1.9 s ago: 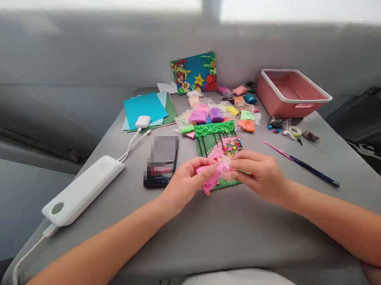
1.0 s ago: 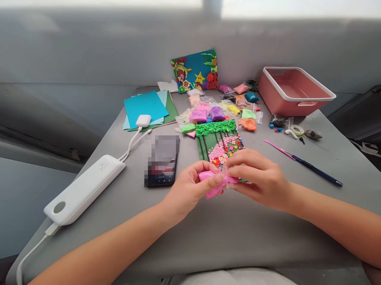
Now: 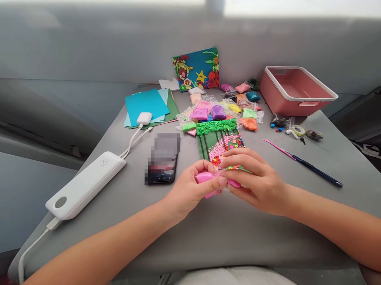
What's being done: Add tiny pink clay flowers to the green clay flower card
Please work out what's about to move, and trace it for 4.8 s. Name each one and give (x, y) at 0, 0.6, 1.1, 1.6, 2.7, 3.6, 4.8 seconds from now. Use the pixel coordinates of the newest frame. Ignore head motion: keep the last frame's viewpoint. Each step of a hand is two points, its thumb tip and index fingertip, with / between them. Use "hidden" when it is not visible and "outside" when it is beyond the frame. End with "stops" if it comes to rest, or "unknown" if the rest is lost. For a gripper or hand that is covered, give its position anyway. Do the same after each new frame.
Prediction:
small plastic bag of pink clay: (211, 182) (209, 171) (210, 180) (213, 170) (217, 184) (221, 164) (255, 115)
lump of pink clay: hidden hidden hidden (248, 139) hidden (254, 155) (254, 118)
green clay flower card: (222, 150) (222, 150) (222, 150) (222, 150) (222, 150) (222, 150) (232, 155)
left hand: (232, 182)/(213, 175) (219, 162)/(208, 163) (232, 181)/(215, 171) (227, 172)/(217, 164) (225, 170)/(219, 176) (228, 151)/(222, 153) (211, 142)/(208, 136)
right hand: (226, 182)/(221, 181) (231, 171)/(222, 165) (223, 185)/(219, 179) (247, 135)/(238, 128) (224, 172)/(225, 175) (230, 157)/(229, 158) (252, 114)/(255, 107)

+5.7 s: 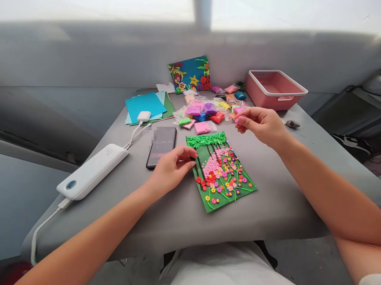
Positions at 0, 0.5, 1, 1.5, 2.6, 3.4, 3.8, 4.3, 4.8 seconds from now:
lump of pink clay: (238, 120) (211, 142) (211, 152) (211, 143) (208, 151) (199, 150) (190, 151) (206, 160) (211, 153)
green clay flower card: (218, 169) (213, 159) stops
left hand: (196, 160)/(195, 155) (210, 136)/(209, 142) (215, 155)/(213, 152) (204, 143)/(209, 144) (208, 156)/(214, 151) (207, 148)/(205, 153) (196, 137)/(194, 150) (216, 159)/(213, 159) (209, 150)/(213, 144)
right hand: (234, 119)/(235, 122) (214, 143)/(207, 138) (215, 153)/(210, 151) (219, 146)/(223, 134) (223, 165)/(210, 135) (233, 141)/(218, 147) (234, 131)/(228, 145) (214, 157)/(212, 155) (217, 155)/(212, 151)

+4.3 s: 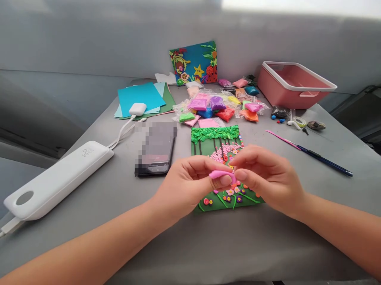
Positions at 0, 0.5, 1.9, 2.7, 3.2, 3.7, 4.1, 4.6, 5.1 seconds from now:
lump of pink clay: (222, 175) (228, 162) (232, 152) (227, 170) (219, 168) (219, 170) (215, 163) (217, 168) (215, 169)
left hand: (241, 175)/(234, 175) (227, 160)/(231, 148) (178, 142)/(151, 122) (245, 171)/(239, 157) (237, 177)/(228, 153) (239, 174)/(229, 158) (224, 151)/(221, 153) (228, 156)/(220, 159) (228, 159)/(225, 153)
right hand: (235, 171)/(233, 167) (236, 166)/(233, 162) (235, 161)/(228, 148) (233, 172)/(227, 169) (234, 169)/(227, 173) (237, 172)/(228, 179) (241, 142)/(235, 149) (234, 154)/(237, 165) (234, 159)/(229, 162)

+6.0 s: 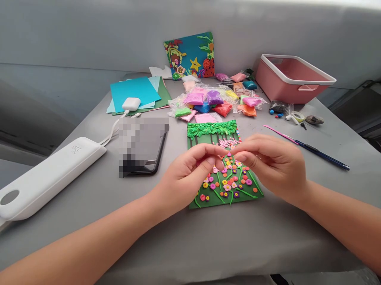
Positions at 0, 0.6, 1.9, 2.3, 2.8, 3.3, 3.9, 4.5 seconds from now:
lump of pink clay: (214, 169) (212, 177) (227, 171) (219, 175) (218, 171) (206, 161) (210, 165) (214, 168)
left hand: (219, 157)/(228, 157) (222, 179)/(225, 191) (234, 170)/(224, 140) (231, 161)/(225, 146) (229, 159)/(225, 146) (229, 158)/(222, 146) (227, 153)/(220, 152) (222, 155)/(225, 152)
right hand: (232, 156)/(232, 162) (231, 166)/(220, 161) (230, 170)/(226, 174) (246, 142)/(241, 147) (240, 148)/(238, 158) (242, 145)/(236, 158) (248, 131)/(243, 146) (233, 149)/(232, 152)

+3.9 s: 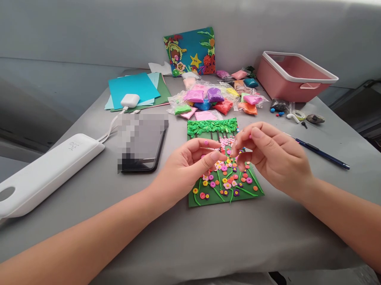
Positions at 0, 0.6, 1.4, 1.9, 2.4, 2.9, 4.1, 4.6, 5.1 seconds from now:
lump of pink clay: (211, 163) (214, 166) (217, 167) (218, 173) (220, 177) (216, 162) (213, 163) (214, 162) (215, 158)
tiny pink clay flower petals: hidden hidden (217, 149) (224, 154) (227, 158) (210, 132) (207, 138) stops
left hand: (228, 150)/(220, 150) (223, 152)/(226, 150) (225, 167)/(234, 151) (226, 179)/(242, 158) (223, 185)/(247, 158) (228, 163)/(221, 134) (235, 163)/(222, 142) (229, 162)/(220, 137) (232, 166)/(220, 137)
right hand: (250, 128)/(244, 144) (234, 147)/(234, 150) (235, 159)/(226, 151) (231, 157)/(226, 159) (230, 158)/(231, 160) (233, 160)/(229, 157) (233, 155)/(233, 162) (233, 156)/(236, 163) (231, 158)/(227, 162)

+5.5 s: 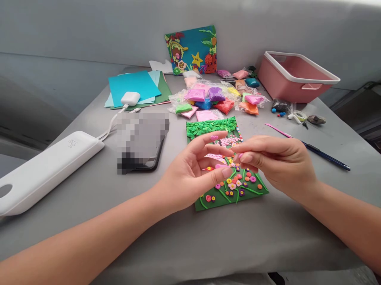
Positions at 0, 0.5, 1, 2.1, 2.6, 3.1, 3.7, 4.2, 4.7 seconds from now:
lump of pink clay: (220, 166) (232, 188) (233, 190) (223, 169) (225, 170) (219, 167) (215, 159) (224, 163) (216, 158)
tiny pink clay flower petals: (214, 138) (234, 153) (235, 154) (213, 133) (218, 138) (216, 138) (207, 134) (213, 140) (210, 142)
left hand: (235, 173)/(227, 136) (243, 197)/(249, 142) (242, 202)/(251, 143) (236, 173)/(226, 124) (240, 182)/(232, 132) (239, 176)/(232, 136) (233, 159)/(221, 131) (236, 159)/(227, 138) (230, 164)/(224, 141)
right hand: (237, 157)/(234, 154) (232, 159)/(240, 169) (232, 159)/(238, 170) (235, 179)/(225, 176) (234, 181)/(234, 183) (238, 172)/(235, 180) (238, 160)/(231, 160) (243, 156)/(233, 159) (241, 155)/(229, 152)

